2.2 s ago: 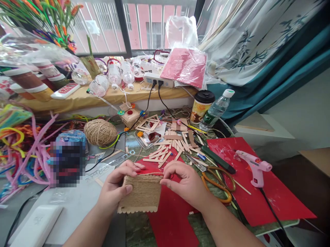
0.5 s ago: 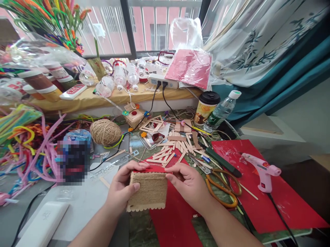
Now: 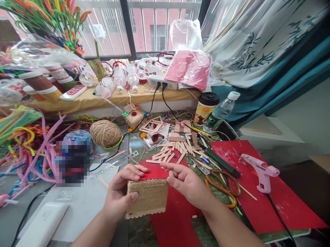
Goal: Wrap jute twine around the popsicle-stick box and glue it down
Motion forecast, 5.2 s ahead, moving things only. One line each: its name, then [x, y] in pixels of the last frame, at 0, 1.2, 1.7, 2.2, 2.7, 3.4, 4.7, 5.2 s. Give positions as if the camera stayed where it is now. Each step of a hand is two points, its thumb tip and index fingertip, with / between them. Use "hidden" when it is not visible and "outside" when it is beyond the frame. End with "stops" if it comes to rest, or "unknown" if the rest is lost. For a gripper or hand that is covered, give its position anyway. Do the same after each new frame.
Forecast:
twine-wrapped popsicle-stick box with red base: [147, 194] [155, 179] [152, 189] [150, 191] [150, 203] [145, 204] [148, 193] [149, 192]
strand of jute twine: [164, 169] [166, 185] [165, 175] [165, 175] [160, 178] [161, 182] [161, 180] [161, 178]
left hand: [137, 192]/[138, 181] [159, 194]/[155, 167] [155, 195]/[152, 172] [153, 199]/[152, 172] [148, 193]/[156, 175] [143, 203]/[151, 185] [148, 196]/[150, 184] [152, 199]/[152, 177]
right hand: [167, 177]/[160, 165] [155, 194]/[161, 179] [167, 187]/[165, 185] [166, 185]/[166, 189] [166, 190]/[162, 187] [159, 211]/[151, 204] [161, 199]/[152, 193] [165, 190]/[156, 188]

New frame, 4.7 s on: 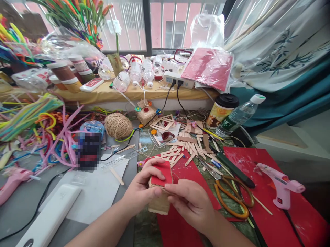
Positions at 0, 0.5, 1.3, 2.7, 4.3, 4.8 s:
twine-wrapped popsicle-stick box with red base: [160, 189] [161, 188] [153, 176] [162, 179] [163, 175] [164, 180]
pink hot glue gun: [282, 184] [282, 184] [282, 184] [282, 184] [276, 179] [248, 192]
strand of jute twine: [174, 178] [174, 176] [170, 183] [166, 177] [181, 171] [174, 186]
left hand: [161, 191]/[162, 180] [164, 196]/[164, 173] [156, 175]/[163, 163] [156, 172]/[162, 164] [154, 182]/[162, 171] [157, 192]/[164, 173]
right hand: [173, 196]/[165, 189] [176, 189]/[169, 185] [180, 188]/[178, 193] [174, 179]/[171, 178] [261, 190]/[270, 194] [244, 205]/[237, 191]

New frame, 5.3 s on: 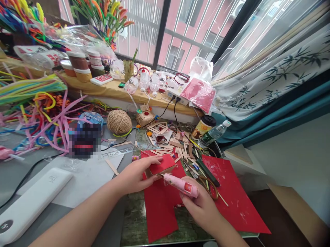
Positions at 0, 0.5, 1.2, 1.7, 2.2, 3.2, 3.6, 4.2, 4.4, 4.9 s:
pink hot glue gun: [182, 185] [179, 185] [179, 184] [179, 183] [181, 182] [188, 179] [192, 178] [197, 176] [198, 176] [203, 175]
right hand: [183, 194]/[180, 193] [181, 195]/[180, 195] [182, 194]/[182, 195] [183, 194]/[182, 194] [184, 193]/[184, 193] [189, 191]/[191, 191] unknown

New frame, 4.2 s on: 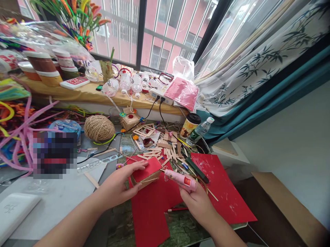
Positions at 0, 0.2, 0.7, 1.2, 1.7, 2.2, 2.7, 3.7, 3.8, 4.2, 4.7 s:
twine-wrapped popsicle-stick box with red base: [146, 173] [147, 173] [147, 173] [144, 175] [144, 175] [145, 173] [144, 173] [145, 176] [143, 180] [139, 184] [141, 186]
pink hot glue gun: [181, 180] [182, 179] [187, 178] [185, 188] [190, 189] stops
strand of jute twine: [155, 178] [155, 178] [155, 178] [150, 177] [149, 177] [149, 173] [153, 169] [157, 161] [156, 162] [148, 171] [152, 175]
left hand: [136, 184]/[145, 168] [136, 184]/[145, 168] [137, 184]/[145, 168] [135, 176]/[142, 162] [136, 179]/[143, 163] [135, 179]/[143, 163] [135, 178]/[142, 164] [136, 174]/[141, 171] [135, 172]/[140, 170] [136, 169]/[138, 171] [140, 172]/[139, 174]
right hand: [182, 187]/[173, 182] [181, 186]/[174, 176] [184, 182]/[178, 172] [186, 195]/[188, 178] [152, 185]/[152, 181] [155, 174]/[153, 177] [158, 170]/[158, 172] [160, 168]/[157, 157] [159, 169]/[155, 159] [154, 173]/[150, 171] [157, 176]/[157, 177]

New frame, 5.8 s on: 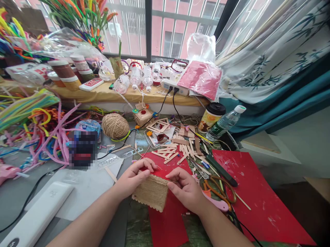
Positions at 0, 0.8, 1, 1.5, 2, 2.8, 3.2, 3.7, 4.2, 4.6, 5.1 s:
twine-wrapped popsicle-stick box with red base: [152, 191] [152, 190] [152, 190] [151, 190] [152, 188] [154, 183] [157, 198] [159, 196] [157, 197] [153, 200] [150, 204]
strand of jute twine: [163, 179] [163, 176] [165, 176] [163, 178] [163, 169] [164, 169] [160, 168] [166, 181] [169, 174] stops
left hand: [149, 169]/[152, 173] [144, 167]/[150, 171] [145, 172]/[151, 171] [153, 175]/[153, 174] [156, 177]/[151, 173] [157, 193]/[153, 176] [150, 213]/[158, 176] [157, 193]/[162, 173] [158, 198]/[164, 173] [155, 194]/[164, 186] [153, 187]/[162, 191]
right hand: [169, 183]/[167, 180] [171, 180]/[169, 177] [171, 179]/[169, 176] [169, 181]/[167, 179] [169, 181]/[167, 178] [161, 198]/[159, 182] [167, 197]/[165, 174] [167, 190]/[168, 179] [176, 192]/[165, 186] [176, 197]/[162, 192] [172, 198]/[161, 194]

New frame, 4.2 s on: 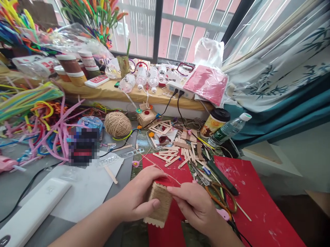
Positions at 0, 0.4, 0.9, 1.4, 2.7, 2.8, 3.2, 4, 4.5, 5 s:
twine-wrapped popsicle-stick box with red base: [158, 202] [155, 206] [151, 209] [155, 209] [162, 207] [162, 207] [159, 210] [157, 212] [156, 211] [155, 210]
pink hot glue gun: [222, 214] [222, 214] [222, 214] [222, 214] [222, 214] [210, 215] [207, 215] hidden hidden hidden
strand of jute twine: [172, 179] [172, 179] [170, 180] [172, 188] [176, 185] [176, 185] [170, 180] [168, 179] [167, 191] [166, 190]
left hand: [160, 204]/[166, 177] [158, 200]/[166, 192] [156, 191]/[164, 196] [152, 198]/[169, 191] [159, 210]/[162, 183] [160, 213]/[162, 184] [157, 218]/[165, 180] [158, 232]/[156, 193] [157, 231]/[148, 193] [157, 230]/[149, 193]
right hand: [179, 198]/[167, 192] [178, 204]/[165, 197] [174, 204]/[163, 200] [182, 187]/[179, 184] [226, 220]/[224, 204] [219, 219]/[210, 197] [212, 214]/[202, 190] [215, 246]/[211, 219] [201, 234]/[199, 205] [197, 237]/[193, 206]

